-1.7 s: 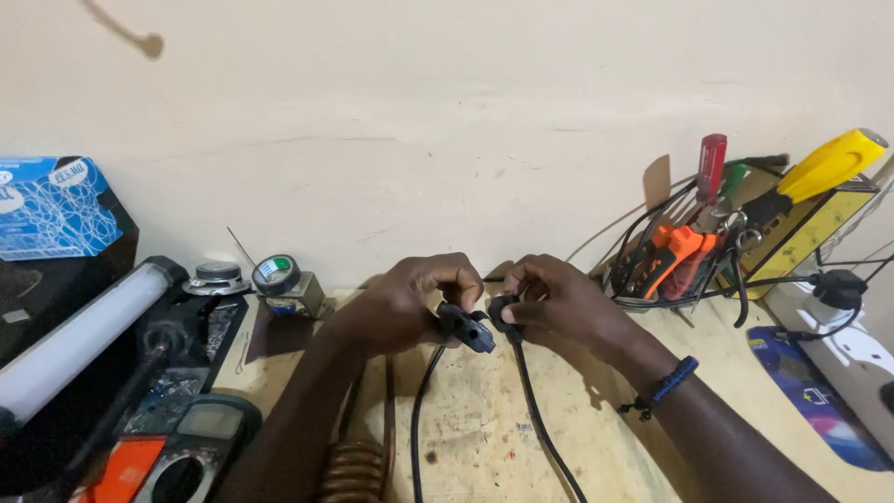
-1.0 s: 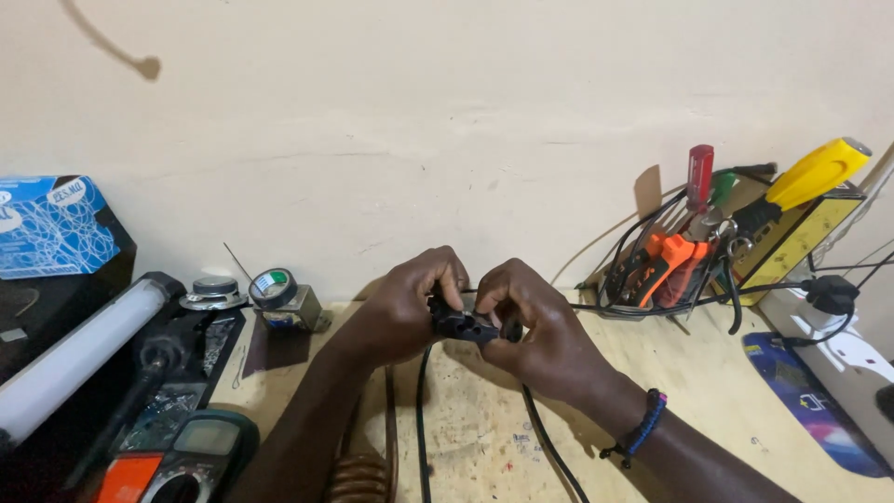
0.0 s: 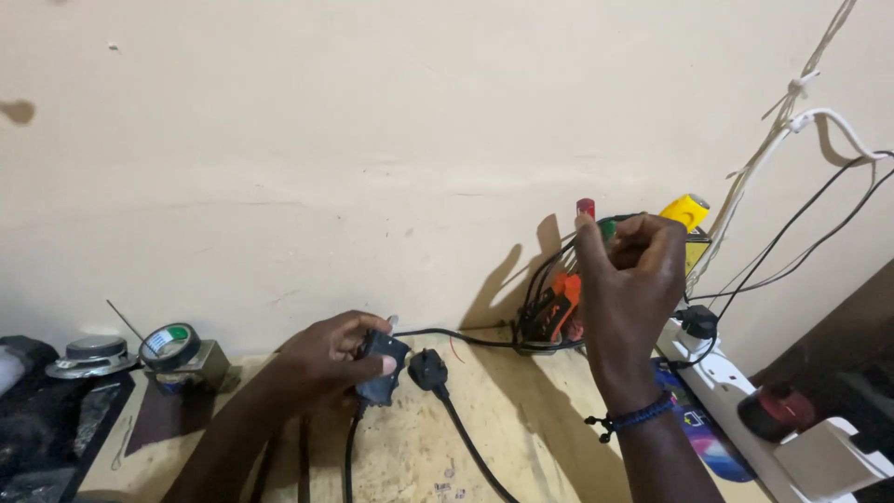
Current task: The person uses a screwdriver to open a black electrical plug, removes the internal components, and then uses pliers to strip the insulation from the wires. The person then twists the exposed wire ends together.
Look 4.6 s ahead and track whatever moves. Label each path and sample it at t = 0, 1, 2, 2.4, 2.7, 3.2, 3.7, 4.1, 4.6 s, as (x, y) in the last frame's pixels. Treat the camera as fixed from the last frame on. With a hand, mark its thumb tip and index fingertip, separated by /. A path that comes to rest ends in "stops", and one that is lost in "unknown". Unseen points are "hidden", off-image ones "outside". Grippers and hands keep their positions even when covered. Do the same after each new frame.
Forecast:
red-handled screwdriver: (585, 224) (505, 220) (457, 288) (425, 317) (416, 321) (458, 301) (451, 295) (423, 265) (411, 267)
black plastic housing with cord: (380, 367) (371, 388) (363, 407) (364, 406) (364, 407) (371, 406) stops
left hand: (390, 361)/(392, 337) (375, 425)/(381, 368) (384, 422)/(371, 381) (385, 422)/(366, 378) (386, 424)/(370, 376) (392, 425)/(377, 377) (396, 421)/(380, 371) (393, 424)/(379, 377) (395, 422)/(378, 381)
right hand: (585, 219)/(618, 233) (493, 226)/(536, 149) (452, 281)/(462, 238) (415, 325)/(414, 273) (411, 327)/(407, 281) (446, 302)/(470, 257) (439, 295)/(461, 250) (404, 273)/(416, 245) (400, 275)/(397, 263)

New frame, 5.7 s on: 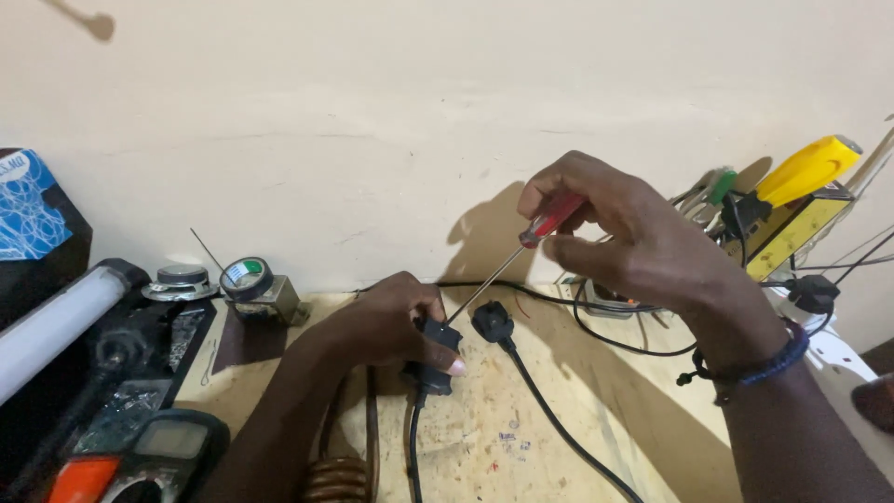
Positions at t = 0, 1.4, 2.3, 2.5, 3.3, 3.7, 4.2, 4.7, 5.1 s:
red-handled screwdriver: (531, 238) (533, 229) (550, 223) (550, 226) (537, 236) (535, 237) (524, 247) (509, 250) (502, 247)
left hand: (459, 371)/(429, 340) (465, 368)/(442, 327) (443, 327)/(450, 327) (441, 335)/(443, 331) (432, 389)/(451, 327) (437, 386)/(448, 329) (437, 387)/(447, 329) (444, 386)/(449, 331) (445, 386)/(452, 335)
right hand: (551, 247)/(529, 219) (528, 237)/(532, 199) (548, 193)/(563, 179) (546, 198)/(561, 182) (529, 209)/(546, 198) (529, 210)/(544, 199) (514, 243)/(513, 223) (495, 256)/(502, 205) (474, 257)/(487, 183)

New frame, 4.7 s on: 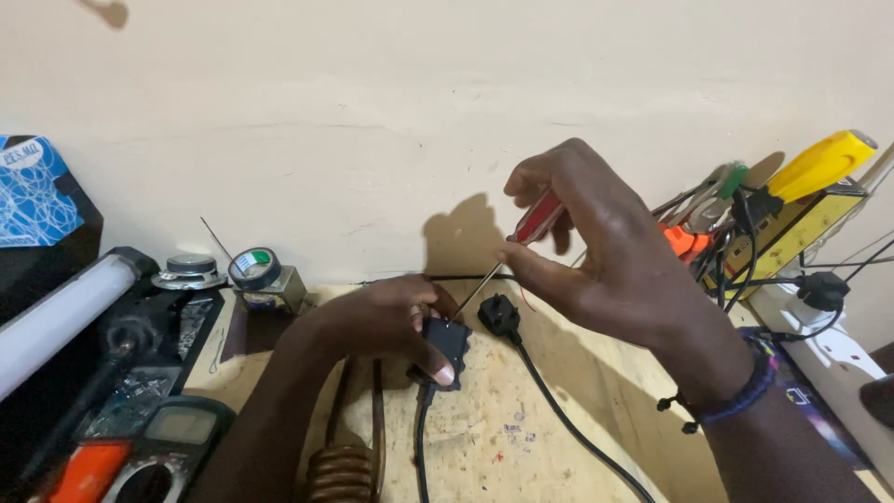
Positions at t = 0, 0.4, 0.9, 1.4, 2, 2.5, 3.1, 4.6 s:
red-handled screwdriver: (515, 243) (508, 239) (520, 233) (545, 216) (543, 225) (528, 233) (522, 237) (507, 246)
left hand: (448, 379)/(453, 325) (449, 380)/(456, 330) (452, 330)/(447, 327) (443, 340)/(444, 345) (428, 321)/(415, 331) (433, 326)/(434, 333) (437, 323)/(434, 316) (436, 327)/(436, 310)
right hand: (502, 249)/(510, 198) (480, 250)/(494, 175) (500, 233)/(512, 170) (524, 211)/(540, 154) (522, 219)/(535, 163) (507, 227)/(524, 184) (497, 236)/(513, 213) (496, 251)/(471, 236)

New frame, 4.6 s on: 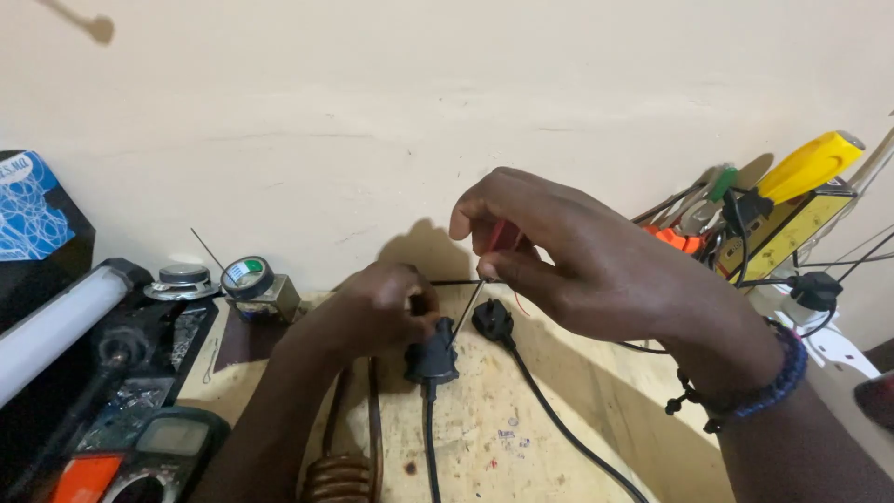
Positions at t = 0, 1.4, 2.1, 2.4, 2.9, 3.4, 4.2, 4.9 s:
red-handled screwdriver: (494, 251) (497, 264) (517, 265) (535, 265) (526, 259) (534, 258) (527, 255) (508, 249)
left hand: (430, 332)/(430, 315) (436, 348)/(408, 342) (438, 348)/(424, 352) (429, 343)/(407, 345) (429, 344)/(408, 328) (430, 345)/(412, 336) (427, 325)/(416, 324) (429, 322)/(424, 323)
right hand: (483, 257)/(459, 242) (511, 242)/(473, 227) (513, 238)/(502, 213) (510, 248)/(528, 238) (535, 249)/(524, 227) (529, 257)/(531, 238) (519, 247)/(537, 236) (484, 245)/(492, 216)

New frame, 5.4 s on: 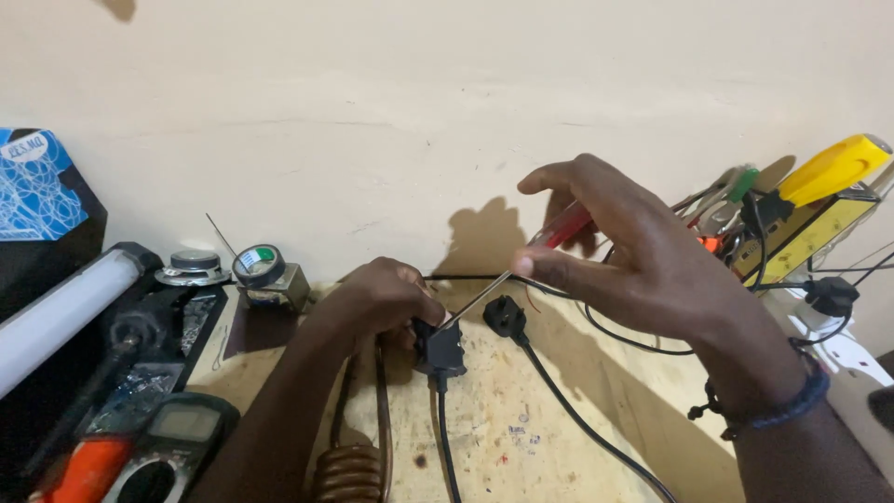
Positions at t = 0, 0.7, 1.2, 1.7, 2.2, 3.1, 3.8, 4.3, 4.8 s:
red-handled screwdriver: (532, 253) (530, 251) (537, 250) (540, 246) (548, 256) (570, 239) (556, 397) stops
black plastic housing with cord: (439, 345) (439, 344) (441, 346) (439, 344) (440, 345) (436, 349) (434, 361) (442, 367) (449, 333)
left hand: (443, 320)/(426, 317) (445, 322)/(431, 316) (443, 322)/(431, 317) (440, 325)/(427, 317) (443, 323)/(430, 319) (440, 325)/(410, 332) (436, 337)/(419, 338) (450, 349)/(439, 339) (464, 283)/(459, 314)
right hand: (522, 266)/(521, 195) (559, 238)/(531, 239) (592, 258)/(568, 267) (541, 253)/(538, 231) (540, 214)/(550, 209) (567, 215)/(576, 209) (559, 397)/(556, 386) (488, 352)/(491, 329) (435, 353)/(431, 312)

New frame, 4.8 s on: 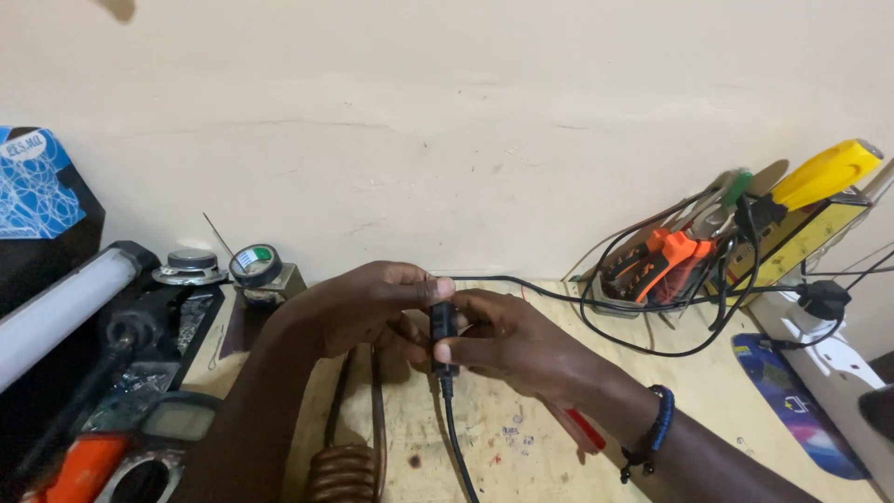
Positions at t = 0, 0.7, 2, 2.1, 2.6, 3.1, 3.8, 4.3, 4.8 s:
black plastic housing with cord: (443, 333) (464, 335) (478, 309) (480, 305) (483, 299) (472, 298) (469, 304) (468, 305) (459, 295)
black plastic housing cover: hidden (421, 344) (409, 388) (412, 399) stops
left hand: (457, 283)/(453, 314) (420, 300)/(427, 318) (413, 350)/(425, 340) (406, 354)/(420, 346) (438, 291)/(442, 287) (456, 267)/(456, 276) (450, 275)/(453, 282) (448, 278)/(453, 284) (432, 273)/(437, 284)
right hand: (429, 352)/(426, 311) (459, 338)/(439, 306) (502, 319)/(455, 274) (506, 317)/(459, 271) (511, 311)/(466, 263) (500, 313)/(470, 259) (495, 311)/(463, 265) (494, 310)/(464, 264) (511, 293)/(505, 257)

